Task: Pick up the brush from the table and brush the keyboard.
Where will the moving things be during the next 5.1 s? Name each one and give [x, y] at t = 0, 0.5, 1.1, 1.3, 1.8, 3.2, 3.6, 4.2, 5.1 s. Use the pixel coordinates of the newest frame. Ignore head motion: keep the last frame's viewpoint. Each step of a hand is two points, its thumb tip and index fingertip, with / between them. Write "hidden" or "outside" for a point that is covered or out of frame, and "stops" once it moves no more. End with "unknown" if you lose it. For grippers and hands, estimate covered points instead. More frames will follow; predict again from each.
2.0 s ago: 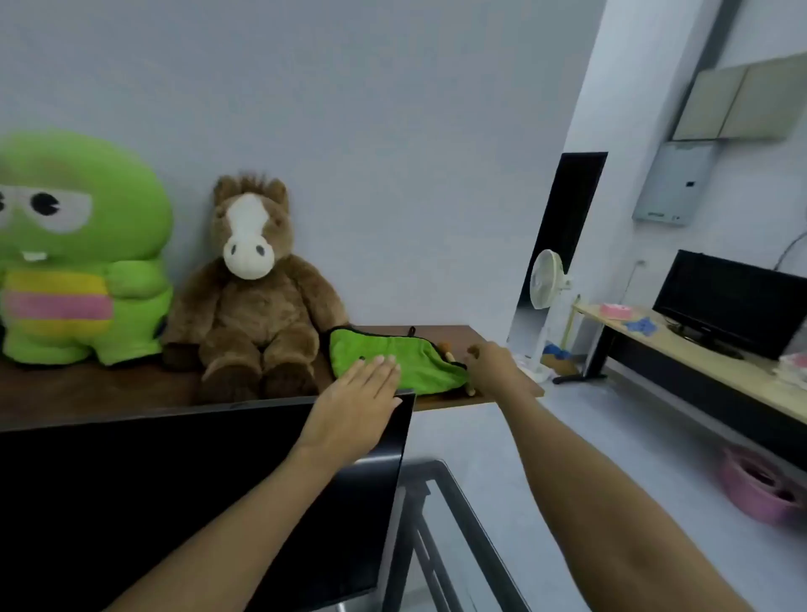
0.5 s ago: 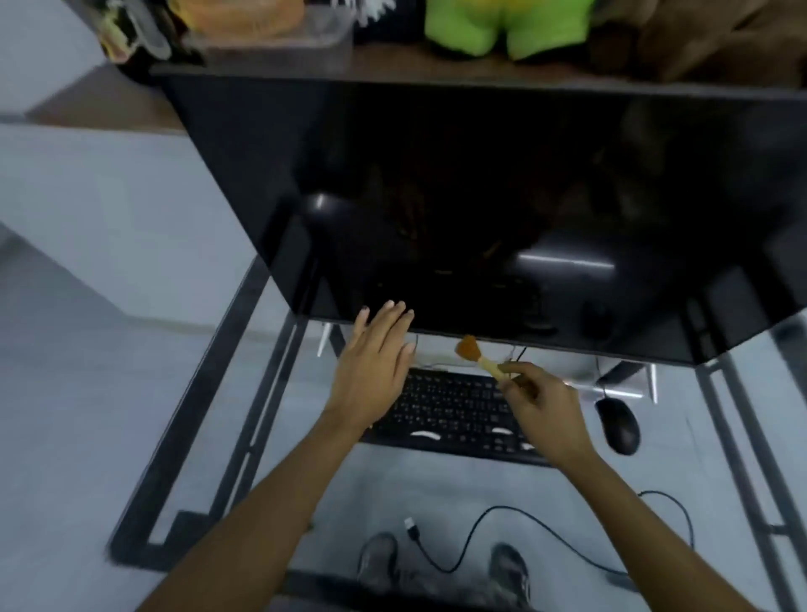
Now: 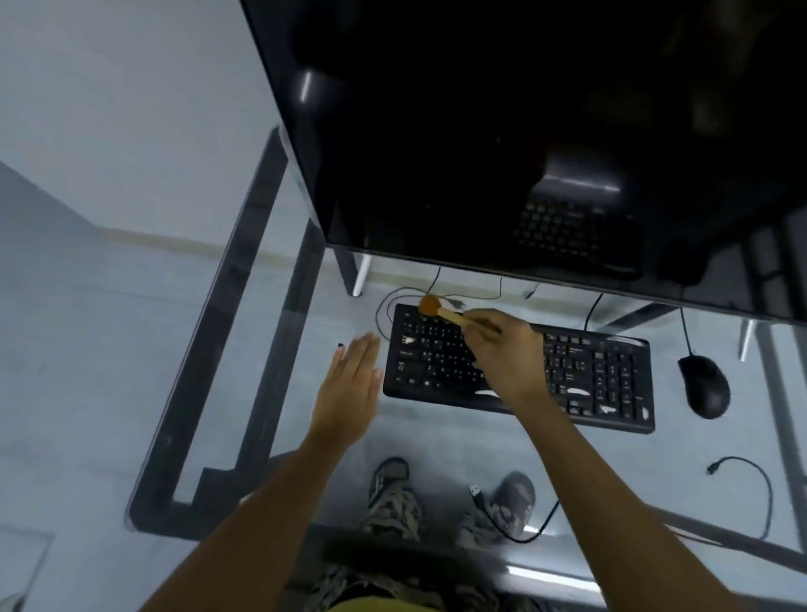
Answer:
small yellow-handled brush: [456, 318] [433, 309] [459, 318] [459, 338] [419, 391] [466, 400] [472, 367] [493, 312] [454, 310]
left hand: [378, 365]/[374, 342] [379, 367]/[379, 344] [377, 368]/[378, 343] [377, 368]/[378, 343] [377, 369]/[378, 344] [390, 378]/[373, 342] stops
right hand: [469, 327]/[465, 317] [445, 311]/[443, 301] [467, 325]/[461, 316] [472, 341]/[462, 334] [433, 391]/[417, 378] [473, 402]/[453, 396] [486, 376]/[471, 367] [500, 315]/[491, 308] [469, 312]/[458, 309]

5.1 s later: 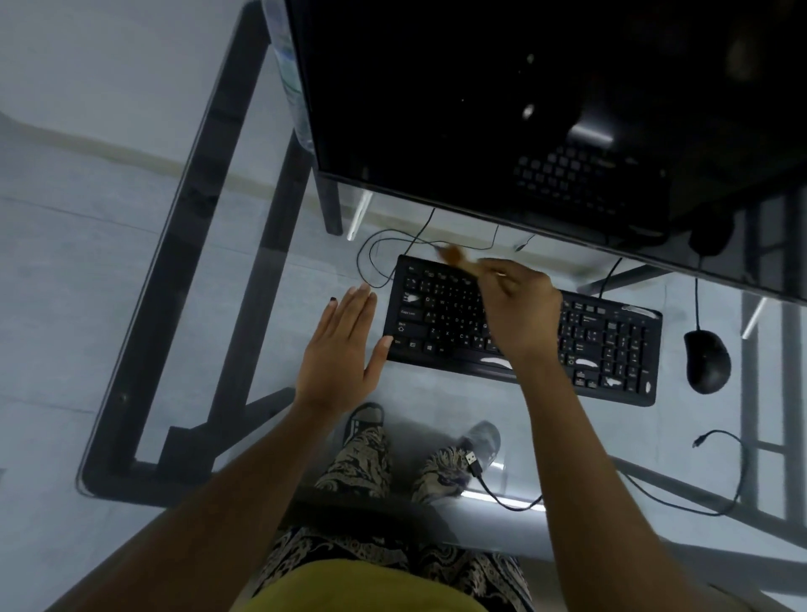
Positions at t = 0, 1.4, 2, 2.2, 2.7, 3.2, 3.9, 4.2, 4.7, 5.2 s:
small yellow-handled brush: [472, 268] [583, 362] [570, 418] [590, 369] [618, 333] [633, 319] [693, 357] [733, 369] [700, 384] [716, 370]
left hand: [386, 335]/[371, 295] [461, 371]/[465, 321] [462, 369]/[464, 321] [464, 369]/[467, 321] [485, 367]/[478, 328] [545, 352]/[524, 320] [554, 356]/[526, 322] [567, 356]/[531, 317] [563, 355]/[531, 318] [559, 356]/[529, 319]
right hand: [490, 272]/[476, 266] [583, 354]/[573, 363] [568, 401]/[561, 418] [594, 371]/[569, 369] [634, 341]/[607, 328] [656, 318]/[633, 315] [697, 354]/[683, 357] [742, 371]/[719, 365] [703, 388]/[687, 381] [739, 378]/[723, 369]

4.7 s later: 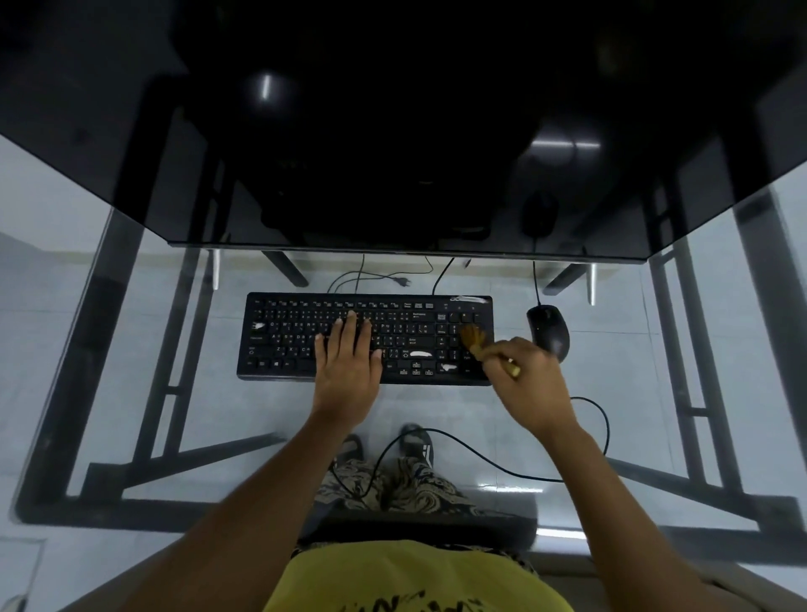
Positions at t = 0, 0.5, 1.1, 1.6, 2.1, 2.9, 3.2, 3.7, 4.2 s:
small yellow-handled brush: [489, 353] [503, 338] [432, 314] [405, 383] [431, 393] [468, 352] [486, 339] [515, 338] [521, 334]
left hand: [376, 350]/[364, 324] [374, 351]/[363, 325] [378, 382]/[378, 351] [357, 379]/[356, 340] [370, 385]/[370, 350] [363, 364]/[363, 326] [365, 367]/[366, 331] [371, 368]/[372, 332] [377, 383]/[379, 354]
right hand: [491, 356]/[479, 352] [525, 341]/[506, 336] [439, 320]/[427, 310] [402, 389]/[398, 390] [436, 401]/[426, 404] [493, 353]/[472, 351] [502, 344]/[482, 340] [532, 340]/[512, 340] [534, 336]/[516, 330]

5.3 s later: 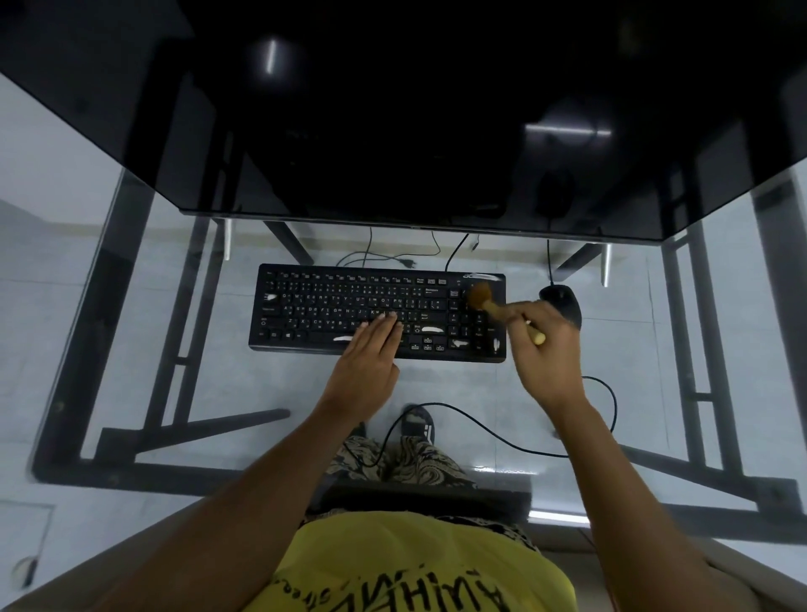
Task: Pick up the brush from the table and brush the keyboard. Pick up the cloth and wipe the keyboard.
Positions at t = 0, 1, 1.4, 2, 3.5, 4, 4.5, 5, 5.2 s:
small yellow-handled brush: [502, 313] [453, 275] [301, 347] [240, 359] [224, 277] [278, 277] [644, 392] [734, 416] [736, 411]
left hand: [390, 360]/[391, 331] [372, 401]/[380, 369] [276, 388]/[264, 351] [230, 380]/[240, 338] [227, 367]/[241, 332] [262, 327]/[277, 299] [510, 358]/[539, 326] [637, 390]/[653, 356] [638, 395]/[650, 357]
right hand: [514, 315]/[495, 315] [453, 280]/[448, 276] [306, 351]/[305, 353] [251, 364]/[254, 364] [237, 277]/[238, 278] [302, 290]/[300, 280] [607, 404]/[619, 391] [673, 443]/[693, 425] [672, 438]/[693, 420]

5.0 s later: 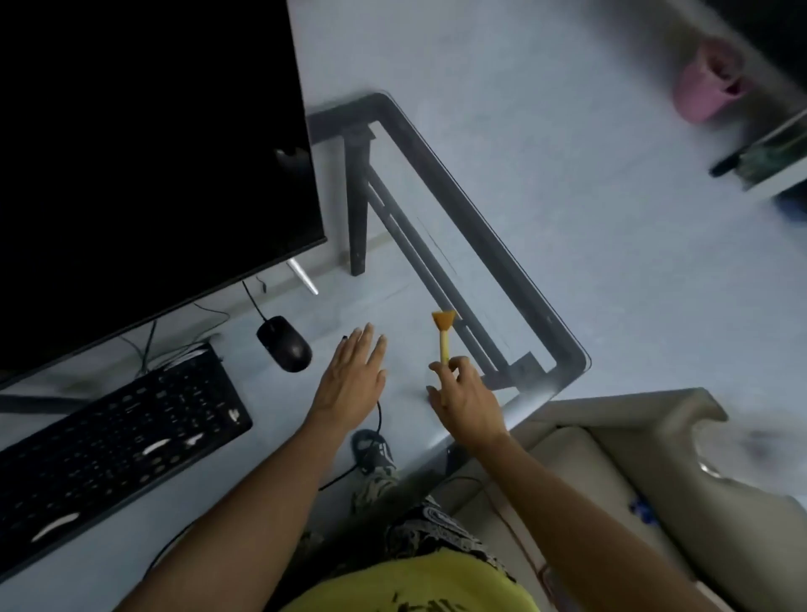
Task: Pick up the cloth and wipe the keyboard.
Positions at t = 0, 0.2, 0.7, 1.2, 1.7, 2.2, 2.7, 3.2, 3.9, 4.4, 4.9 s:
small yellow-handled brush: [444, 348] [442, 344] hidden hidden hidden hidden [423, 360] stops
green cloth with black trim: outside outside outside outside outside hidden [66, 443] [46, 450] outside outside [21, 464]
left hand: [382, 368]/[379, 331] [386, 372]/[379, 333] outside outside outside unknown
right hand: [430, 392]/[437, 366] [426, 389]/[435, 362] outside outside outside unknown

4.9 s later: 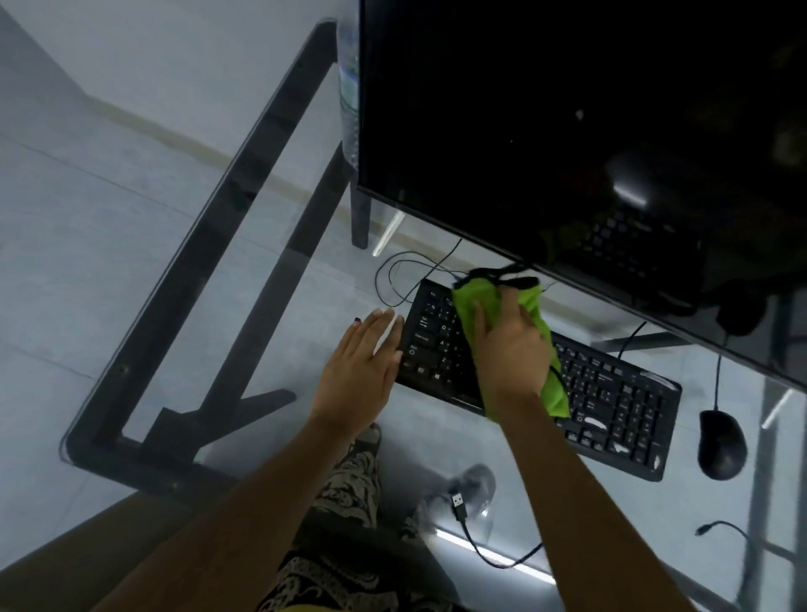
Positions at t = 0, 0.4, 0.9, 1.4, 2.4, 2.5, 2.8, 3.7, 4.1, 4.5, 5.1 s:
green cloth with black trim: [508, 334] [481, 330] [449, 330] [451, 320] [457, 372] [460, 395] [454, 377] [582, 407] [485, 341] [524, 353] [542, 362]
left hand: [395, 348]/[394, 320] [396, 347]/[392, 322] [394, 349]/[390, 323] [394, 350]/[394, 325] [395, 367]/[397, 336] [393, 362]/[395, 329] [369, 359]/[380, 325] [398, 374]/[405, 335] stops
right hand: [481, 306]/[504, 302] [430, 308]/[455, 289] [418, 330]/[414, 289] [429, 304]/[440, 262] [434, 370]/[418, 340] [442, 401]/[420, 376] [425, 394]/[406, 367] [565, 403]/[550, 380] [471, 328]/[463, 293] [510, 333]/[508, 295] [530, 339]/[537, 303]

